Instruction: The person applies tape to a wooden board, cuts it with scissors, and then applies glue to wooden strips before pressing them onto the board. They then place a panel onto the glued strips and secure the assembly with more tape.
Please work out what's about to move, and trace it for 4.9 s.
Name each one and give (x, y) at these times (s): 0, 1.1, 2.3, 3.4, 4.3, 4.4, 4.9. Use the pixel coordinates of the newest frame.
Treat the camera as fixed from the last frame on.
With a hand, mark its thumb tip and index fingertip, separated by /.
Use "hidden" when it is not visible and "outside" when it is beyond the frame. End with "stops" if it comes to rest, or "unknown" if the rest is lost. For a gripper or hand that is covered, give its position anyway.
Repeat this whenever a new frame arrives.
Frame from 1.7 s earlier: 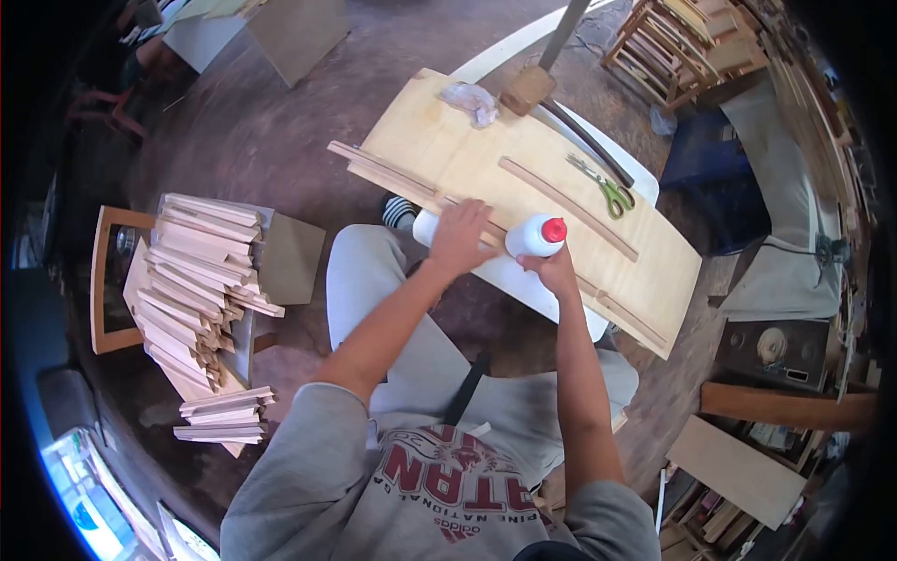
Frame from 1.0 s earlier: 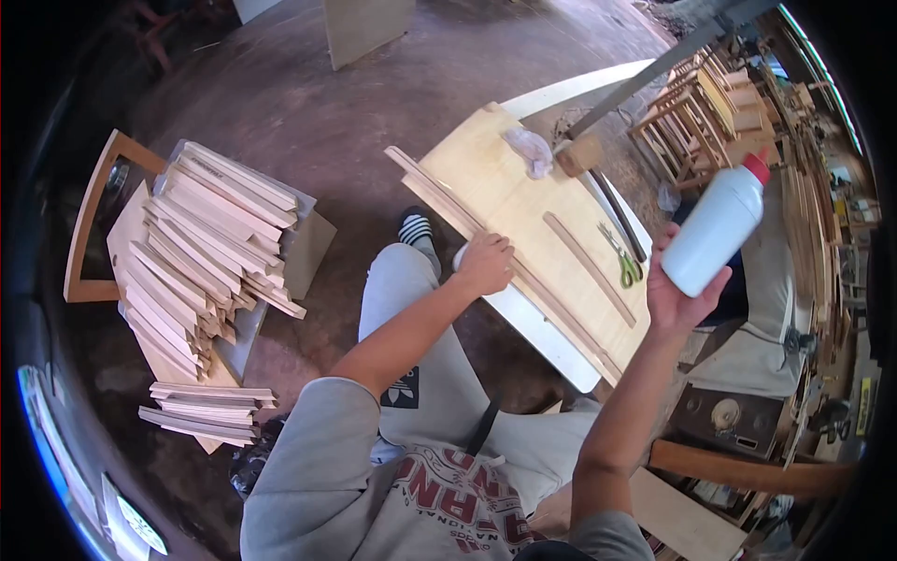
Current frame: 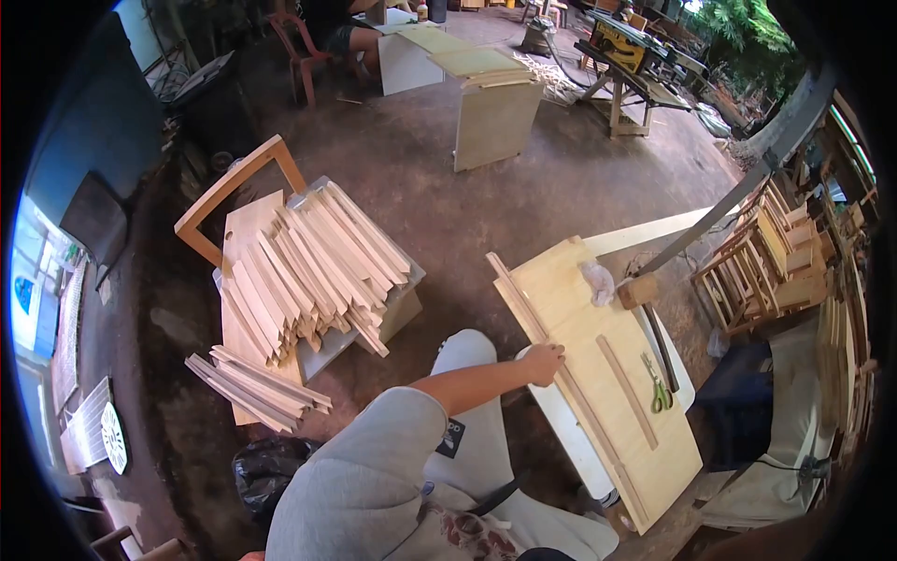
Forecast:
white glue bottle with red cap: hidden (679, 271) (512, 214) (509, 214) (510, 218) (513, 220) (518, 231)
long grooved wooden strip: (555, 359) (542, 337) stops
left hand: (549, 379)/(559, 360) (546, 376)/(559, 353) (554, 365)/(560, 332) (547, 372)/(556, 342) (552, 368)/(563, 337) (552, 370)/(562, 339) (550, 372)/(556, 343)
right hand: (769, 412)/(775, 406) (643, 264)/(683, 274) (500, 215)/(519, 203) (497, 220)/(510, 204) (497, 225)/(515, 207) (500, 227)/(517, 210) (505, 241)/(519, 223)

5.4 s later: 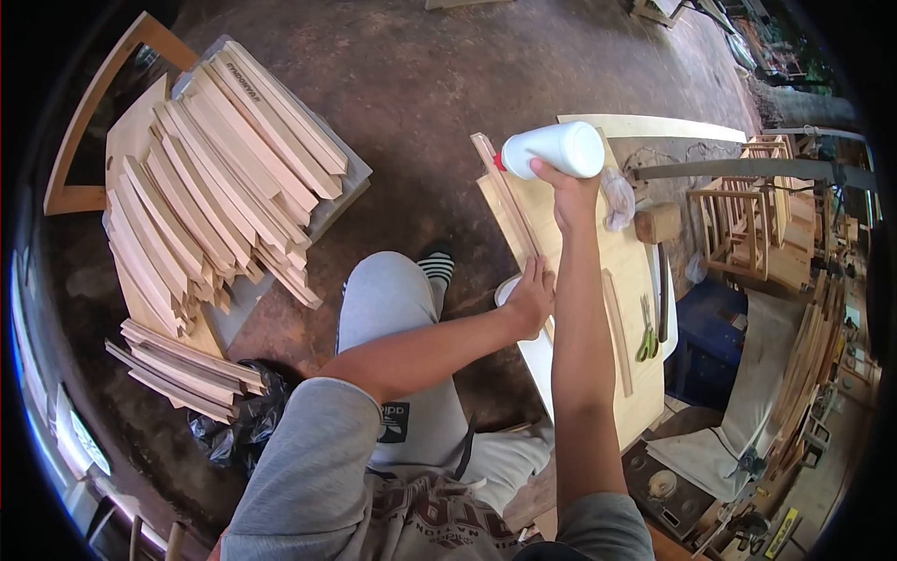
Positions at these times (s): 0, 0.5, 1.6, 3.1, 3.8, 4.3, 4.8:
white glue bottle with red cap: (552, 151) (545, 141) (586, 232) (603, 285) (605, 289) (605, 295) (610, 287)
long grooved wooden strip: (535, 261) (535, 261) (541, 265) (552, 290) (548, 281) stops
left hand: (534, 318)/(550, 282) (532, 324)/(547, 286) (532, 328)/(555, 298) (538, 327)/(558, 302) (531, 241)/(538, 245) stops
right hand: (530, 163)/(556, 136) (525, 156)/(548, 127) (569, 245)/(591, 216) (587, 296)/(608, 271) (586, 304)/(610, 277) (592, 305)/(615, 282) (596, 302)/(612, 278)

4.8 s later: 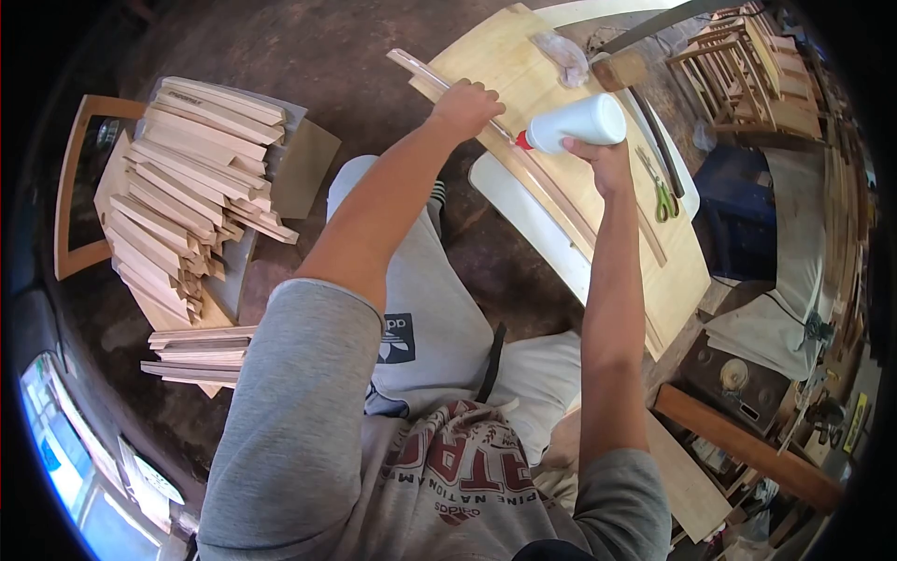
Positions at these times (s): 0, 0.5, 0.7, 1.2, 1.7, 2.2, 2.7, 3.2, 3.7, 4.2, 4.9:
white glue bottle with red cap: (575, 125) (578, 137) (583, 144) (588, 153) (580, 161) (581, 167) (581, 160) (582, 160) (581, 160) (595, 183) (624, 229)
long grooved wooden strip: (512, 144) (515, 148) (516, 149) (521, 155) (516, 150) (515, 151) (515, 152) (515, 153) (516, 153) (519, 155) (530, 162)
left hand: (477, 117)/(489, 114) (478, 116)/(489, 115) (478, 115)/(488, 115) (477, 115)/(488, 114) (540, 139)/(492, 126) (549, 149)/(493, 125) (503, 136)/(488, 132) (497, 143)/(487, 132) (495, 142)/(487, 129) stops
right hand: (563, 142)/(574, 118) (566, 154)/(580, 126) (569, 162)/(585, 132) (572, 171)/(590, 142) (557, 181)/(588, 144) (539, 165)/(589, 147) (549, 165)/(583, 142) (551, 167)/(583, 143) (551, 165)/(584, 143) (573, 186)/(603, 172) (606, 230)/(630, 221)

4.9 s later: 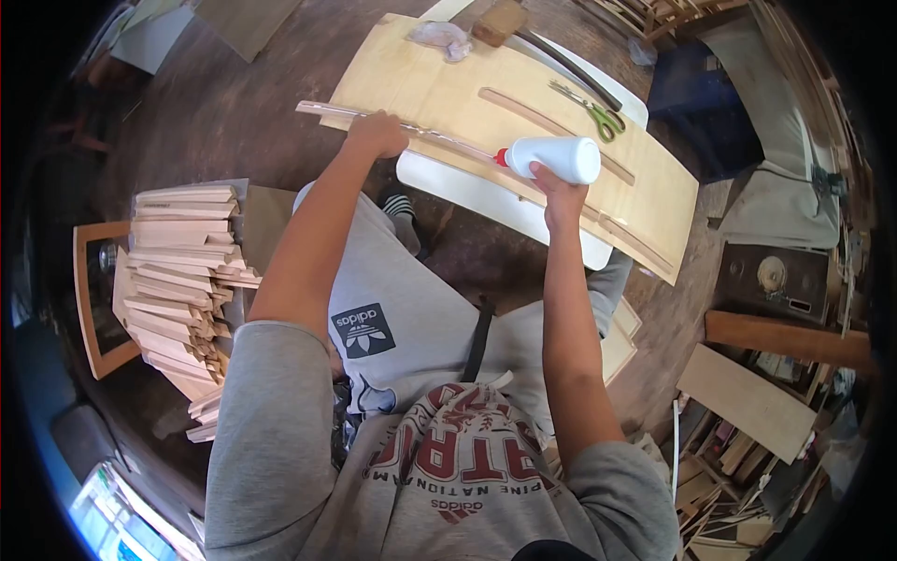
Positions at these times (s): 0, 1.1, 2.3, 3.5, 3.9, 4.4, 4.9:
white glue bottle with red cap: (552, 158) (620, 217) (645, 249) (657, 240) (659, 247) (662, 259) (670, 274)
long grooved wooden strip: (442, 140) (465, 150) stops
right hand: (532, 166)/(557, 149) (608, 214)/(626, 210) (641, 242)/(650, 244) (645, 232)/(664, 235) (651, 241)/(668, 243) (658, 255)/(668, 255) (669, 270)/(673, 270)

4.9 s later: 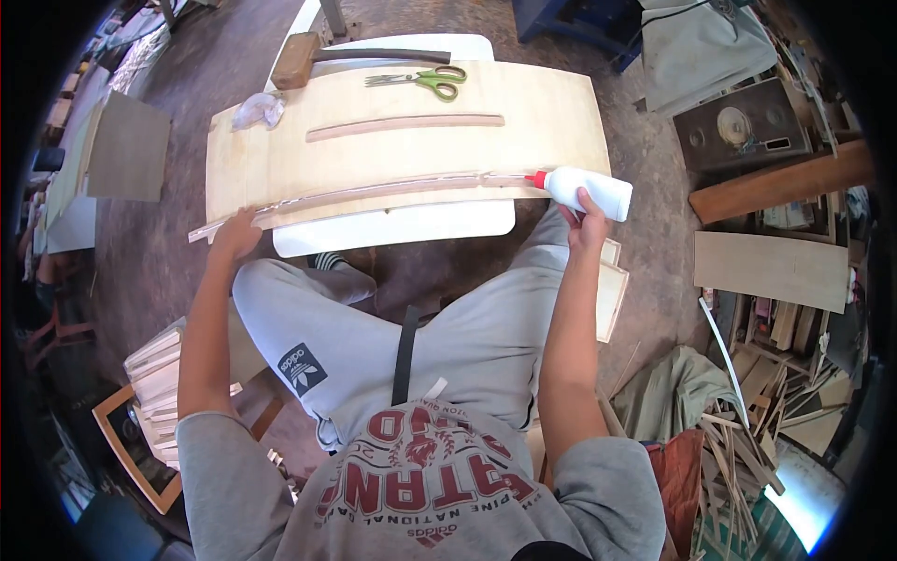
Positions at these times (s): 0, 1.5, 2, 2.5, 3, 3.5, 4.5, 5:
white glue bottle with red cap: (586, 192) (654, 206) (655, 208) (653, 206) (616, 123) (555, 79) (542, 84) (542, 84)
long grooved wooden strip: (329, 198) (335, 203) (331, 202) (331, 200) (327, 200) (319, 200) (277, 210) (258, 215)
left hand: (254, 231)/(250, 207) (252, 236)/(248, 211) (254, 236)/(248, 211) (256, 235)/(249, 211) (257, 233)/(252, 211) (255, 229)/(250, 212) (260, 212)/(248, 202) (270, 230)/(248, 215)
right hand: (580, 190)/(590, 185) (650, 203)/(652, 204) (653, 202)/(652, 204) (653, 199)/(653, 204) (632, 122)/(610, 113) (561, 96)/(513, 93) (155, 281)/(159, 278) (188, 306)/(173, 311)

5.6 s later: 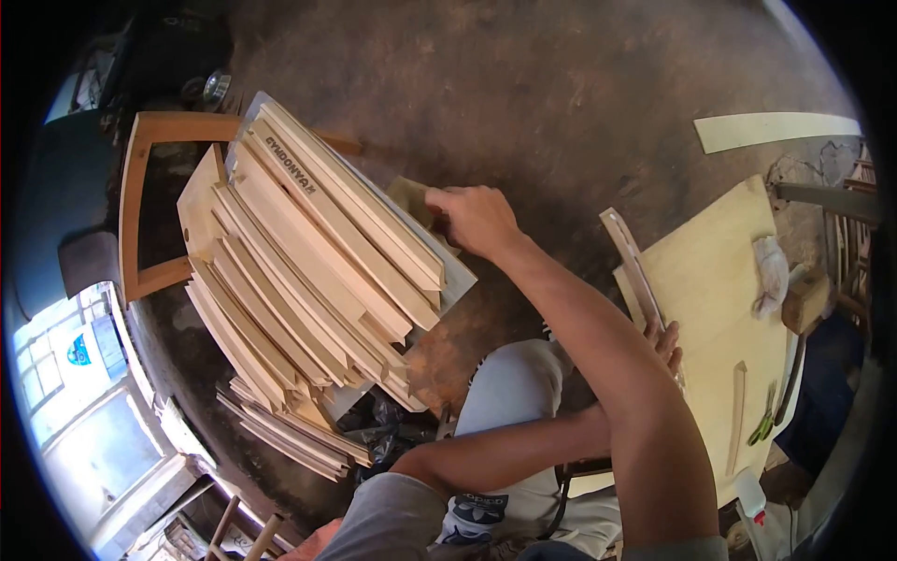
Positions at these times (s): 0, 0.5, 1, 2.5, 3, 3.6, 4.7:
thin grey-green plywood panel: (416, 203) (530, 188) hidden outside (822, 479) (793, 466) (781, 458)
long grooved wooden strip: (664, 341) (653, 344) (671, 380) (682, 418) (674, 400) stops
left hand: (650, 377)/(668, 336) (674, 397)/(689, 349) (664, 395)/(673, 354) (655, 397)/(677, 360) (646, 388)/(672, 360) (646, 388)/(670, 366) (647, 389)/(666, 359)
right hand: (448, 219)/(431, 207) (543, 119)/(537, 99) unknown

